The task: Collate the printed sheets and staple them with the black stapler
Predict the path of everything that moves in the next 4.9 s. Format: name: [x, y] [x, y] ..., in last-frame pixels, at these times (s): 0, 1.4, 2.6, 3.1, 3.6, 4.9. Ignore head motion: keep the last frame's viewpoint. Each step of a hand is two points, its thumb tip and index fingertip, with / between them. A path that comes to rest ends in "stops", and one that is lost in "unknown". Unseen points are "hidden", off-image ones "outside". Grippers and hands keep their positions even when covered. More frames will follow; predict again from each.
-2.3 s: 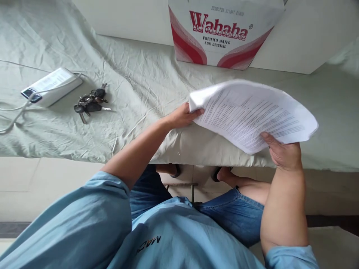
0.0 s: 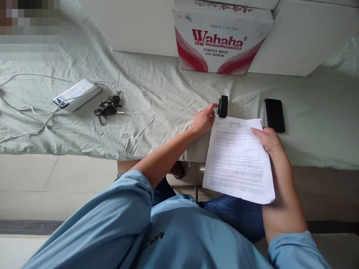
stack of printed white sheets: [238, 158] [238, 147] [239, 135] [242, 134] [239, 134] [242, 133]
left hand: [211, 117]/[218, 108] [220, 112]/[210, 120] [215, 102]/[209, 118] stops
right hand: [246, 129]/[250, 131] [253, 125]/[256, 123] [267, 118]/[271, 116] [274, 117]/[278, 123] [269, 114]/[274, 120] [277, 116]/[279, 121]

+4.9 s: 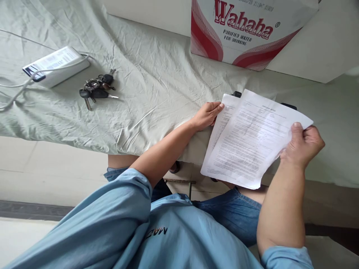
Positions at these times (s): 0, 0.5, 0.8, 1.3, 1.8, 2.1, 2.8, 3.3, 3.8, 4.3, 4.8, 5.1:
stack of printed white sheets: [252, 139] [253, 139] [246, 141] [244, 142] [243, 142] [243, 141] [238, 136] [239, 133] [247, 110] [281, 90] [272, 121] [265, 113]
left hand: [230, 101]/[218, 116] [232, 99]/[219, 116] [232, 99]/[221, 116] [232, 100]/[221, 116] [232, 101]/[221, 116] [232, 102]/[219, 116] [228, 99]/[221, 112] [225, 95]/[221, 110] [219, 89]/[221, 96] [220, 96]/[217, 88] [225, 113]/[212, 112] [225, 103]/[214, 112]
right hand: [294, 126]/[294, 131] [291, 126]/[293, 128] [282, 123]/[283, 125] [277, 122]/[278, 123] [276, 121]/[277, 124] [276, 121]/[277, 123] [264, 126]/[270, 123] [262, 130]/[264, 128] [302, 134]/[272, 131] [278, 138]/[301, 122] [279, 140]/[289, 133] [275, 140]/[280, 134]

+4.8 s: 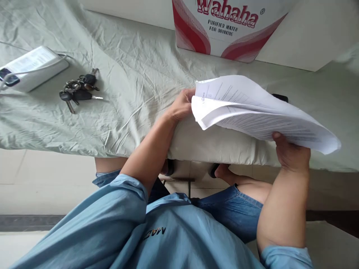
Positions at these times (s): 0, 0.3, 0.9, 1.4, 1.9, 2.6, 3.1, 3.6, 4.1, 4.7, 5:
stack of printed white sheets: [261, 112] [255, 105] [225, 149] [230, 148] [231, 151] [232, 152] [234, 151] [235, 152] [237, 140] [233, 133] [233, 128]
black stapler: [226, 99] [226, 99] [226, 99] [226, 99] [226, 99] [226, 99] [226, 99] [226, 100] [232, 91] [232, 91] hidden
left hand: [213, 108]/[202, 107] [214, 98]/[204, 107] [213, 129]/[200, 129] [213, 121]/[208, 124] [209, 112]/[210, 113] [208, 111]/[214, 111] [208, 105]/[222, 98] [209, 110]/[226, 109] [210, 87]/[214, 103] [224, 103]/[203, 109] [222, 97]/[201, 106]
right hand: [270, 131]/[280, 124] [265, 131]/[271, 125] [242, 146]/[244, 123] [251, 117]/[250, 122] [248, 119]/[255, 129] [248, 120]/[258, 128] [253, 117]/[262, 127] [256, 115]/[264, 126] [269, 113]/[266, 116] [268, 112]/[267, 114] [258, 120]/[260, 121]

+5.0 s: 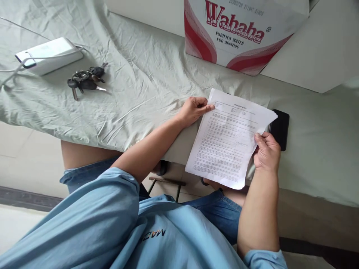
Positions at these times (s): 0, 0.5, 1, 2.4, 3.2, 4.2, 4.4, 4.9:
stack of printed white sheets: [228, 137] [235, 138] [231, 134] [234, 128] [230, 129] [237, 126] [238, 126] [235, 129]
left hand: [219, 104]/[199, 110] [220, 107]/[207, 116] [214, 101]/[209, 111] [206, 87]/[216, 100] [207, 87]/[217, 99] [203, 83]/[217, 94] stops

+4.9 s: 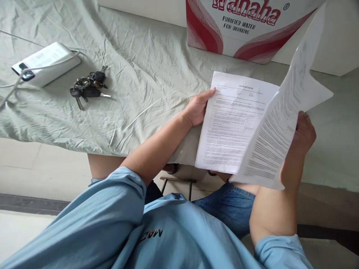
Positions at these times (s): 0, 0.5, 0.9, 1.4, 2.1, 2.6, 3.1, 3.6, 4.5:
stack of printed white sheets: [250, 125] [243, 126] [241, 124] [240, 124] [237, 122] [244, 93] [293, 96] [272, 134] [250, 155]
left hand: [213, 79]/[226, 90] [217, 84]/[226, 96] [217, 86]/[226, 99] [220, 84]/[230, 98] [220, 87]/[225, 100] [201, 72]/[216, 81] [214, 87]/[217, 78] [223, 114]/[222, 113] [240, 127]/[235, 129]

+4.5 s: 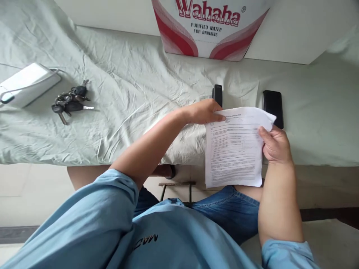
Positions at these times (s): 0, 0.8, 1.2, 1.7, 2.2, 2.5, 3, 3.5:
stack of printed white sheets: [236, 146] [233, 152] [235, 153] [231, 152] [232, 150] [232, 150] [227, 136] [227, 130]
black stapler: [218, 96] [214, 100] [216, 98] [216, 98] [216, 98] [215, 98] [217, 87] [217, 87]
left hand: [223, 121]/[219, 124] [206, 97]/[205, 105] [208, 107]/[208, 107] [203, 111]/[206, 106] [206, 106]/[212, 98] [206, 107]/[215, 105] [201, 83]/[205, 99] [210, 98]/[204, 106]
right hand: [258, 127]/[254, 123] [244, 129]/[250, 136] [248, 126]/[253, 134] [246, 126]/[249, 132] [249, 125]/[252, 130] [248, 124]/[249, 125] [249, 121]/[248, 120] [247, 109]/[252, 107]

